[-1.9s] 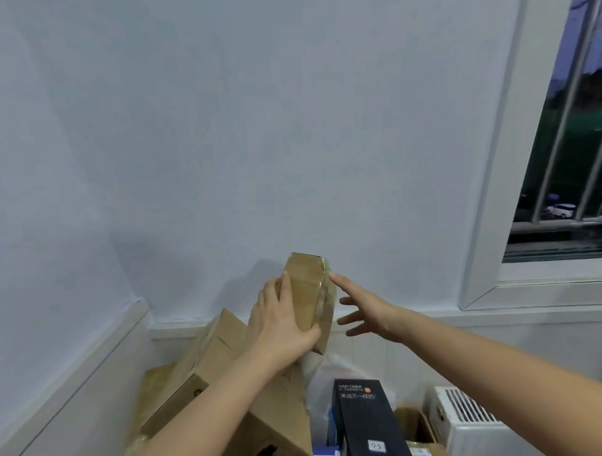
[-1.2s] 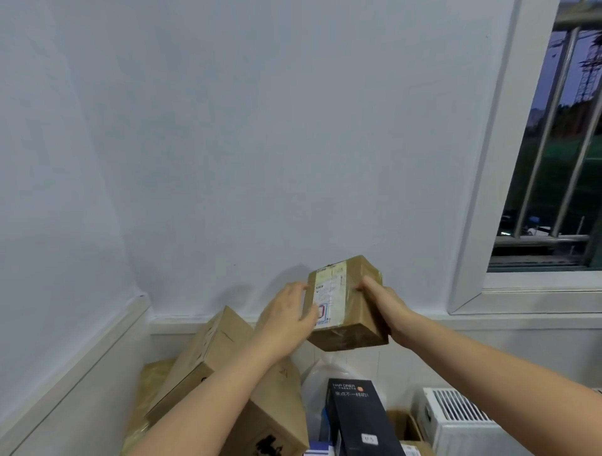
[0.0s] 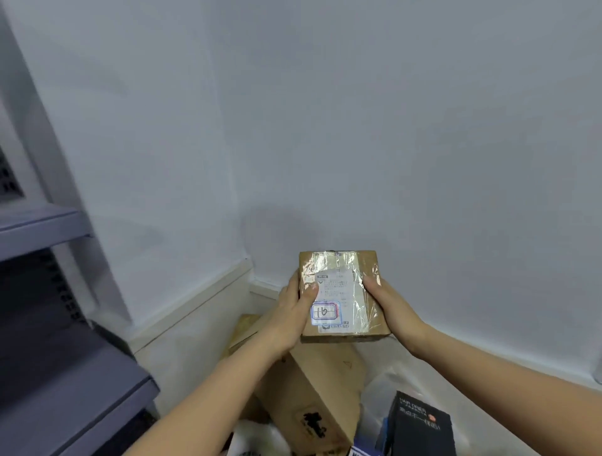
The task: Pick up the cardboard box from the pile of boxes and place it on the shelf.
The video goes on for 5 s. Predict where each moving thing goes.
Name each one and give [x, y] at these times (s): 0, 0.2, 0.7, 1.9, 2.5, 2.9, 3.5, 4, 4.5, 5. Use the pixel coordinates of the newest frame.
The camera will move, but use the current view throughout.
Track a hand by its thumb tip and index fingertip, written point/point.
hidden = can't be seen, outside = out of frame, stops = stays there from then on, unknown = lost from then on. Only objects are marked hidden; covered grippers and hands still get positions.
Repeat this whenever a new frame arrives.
small taped cardboard box labeled 16: [342, 295] [313, 318] outside hidden hidden hidden hidden hidden hidden hidden
left hand: [320, 279]/[316, 267] [284, 304]/[274, 289] outside unknown
right hand: [362, 273]/[351, 276] [327, 291]/[315, 291] [177, 407]/[161, 405] unknown

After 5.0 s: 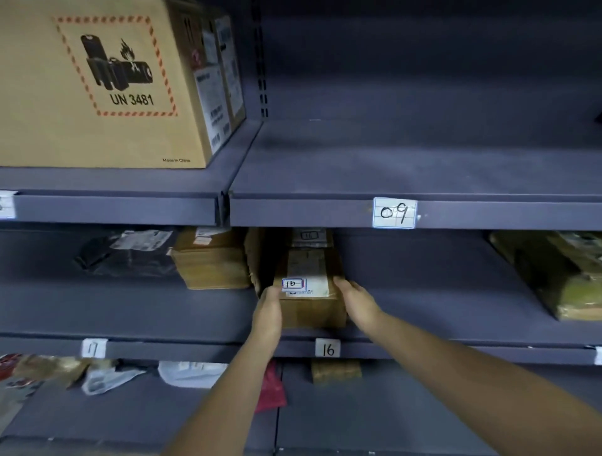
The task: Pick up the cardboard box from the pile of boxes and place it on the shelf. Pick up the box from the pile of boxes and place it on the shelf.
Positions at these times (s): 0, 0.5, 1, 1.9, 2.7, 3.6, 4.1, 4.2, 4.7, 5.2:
small taped cardboard box labeled 16: [309, 287] [310, 285] [299, 275] stops
left hand: [279, 285]/[290, 290] [277, 280]/[281, 278] [392, 266]/[405, 264] unknown
right hand: [334, 276]/[338, 281] [337, 269]/[342, 274] [399, 271]/[383, 289] unknown

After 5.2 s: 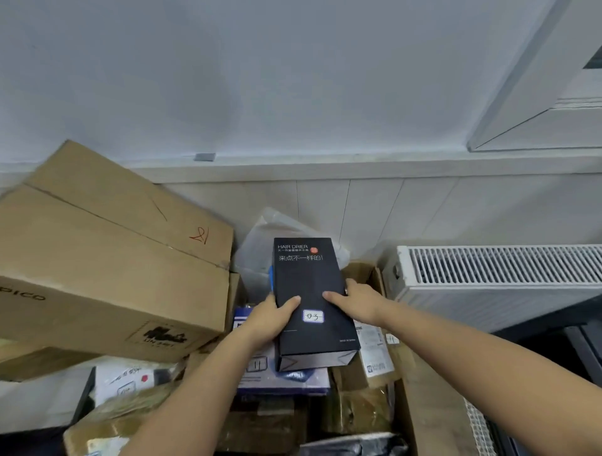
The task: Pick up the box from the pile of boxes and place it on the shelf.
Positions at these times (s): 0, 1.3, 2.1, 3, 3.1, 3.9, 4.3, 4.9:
black hair dryer box: [312, 301] [182, 222] hidden hidden hidden hidden hidden hidden
left hand: [298, 296]/[288, 294] [68, 284]/[55, 234] unknown
right hand: [323, 292]/[338, 289] [229, 204]/[226, 193] unknown

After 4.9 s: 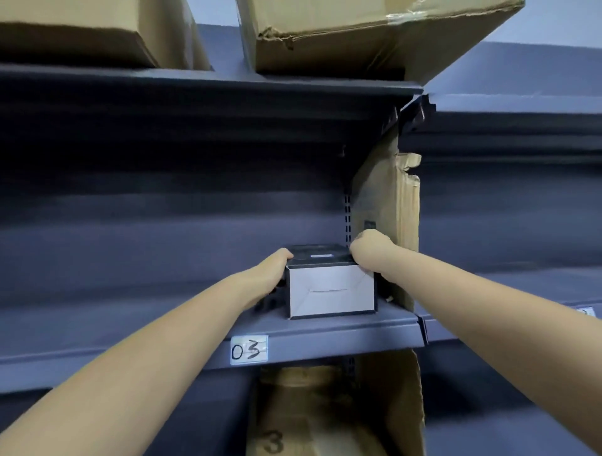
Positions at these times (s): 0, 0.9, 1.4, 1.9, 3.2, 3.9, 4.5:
left hand: [285, 257]/[282, 271] [298, 235]/[293, 247] [375, 235]/[370, 246] outside outside outside outside
right hand: [356, 260]/[350, 264] [364, 233]/[363, 237] [413, 238]/[401, 230] outside unknown

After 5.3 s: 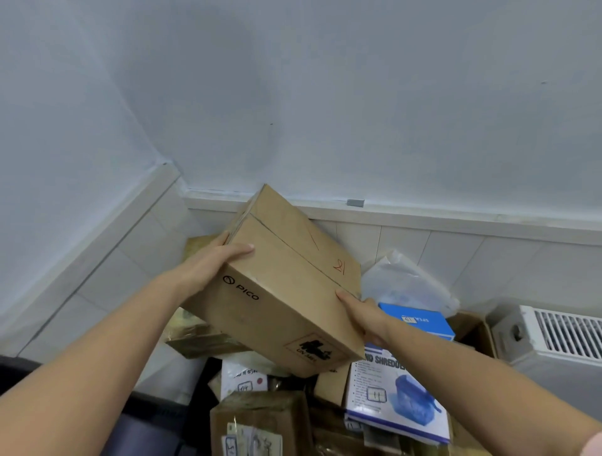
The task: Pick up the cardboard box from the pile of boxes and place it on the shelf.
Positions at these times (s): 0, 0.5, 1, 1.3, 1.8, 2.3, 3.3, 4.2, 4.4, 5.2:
large PICO cardboard box marked 18: [277, 282] [271, 285] [357, 352] [367, 350] [372, 341] [355, 337] [399, 368] [373, 371] [364, 374] outside
left hand: [260, 246]/[248, 238] [201, 247]/[214, 238] [309, 332]/[310, 320] [320, 306]/[310, 287] [371, 360]/[332, 298] [401, 417]/[348, 407] [391, 452]/outside outside outside unknown
right hand: [337, 288]/[353, 304] [340, 322]/[360, 326] [421, 420]/[441, 431] [436, 416]/[453, 437] [463, 366]/[496, 339] [447, 373]/[449, 334] [502, 355]/[514, 341] [465, 333]/[438, 295] [461, 346]/[439, 309] outside

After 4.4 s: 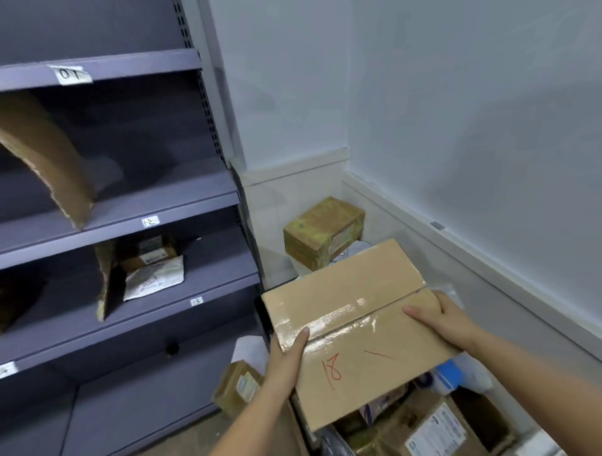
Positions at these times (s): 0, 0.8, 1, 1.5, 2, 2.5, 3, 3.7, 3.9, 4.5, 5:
large PICO cardboard box marked 18: [357, 329] [240, 301] [161, 311] outside outside outside hidden hidden hidden hidden hidden
left hand: [310, 325]/[295, 325] [158, 303]/[156, 297] [58, 319]/[58, 312] outside outside unknown
right hand: [403, 308]/[417, 295] [295, 285]/[324, 259] [218, 281]/[262, 261] outside outside outside unknown

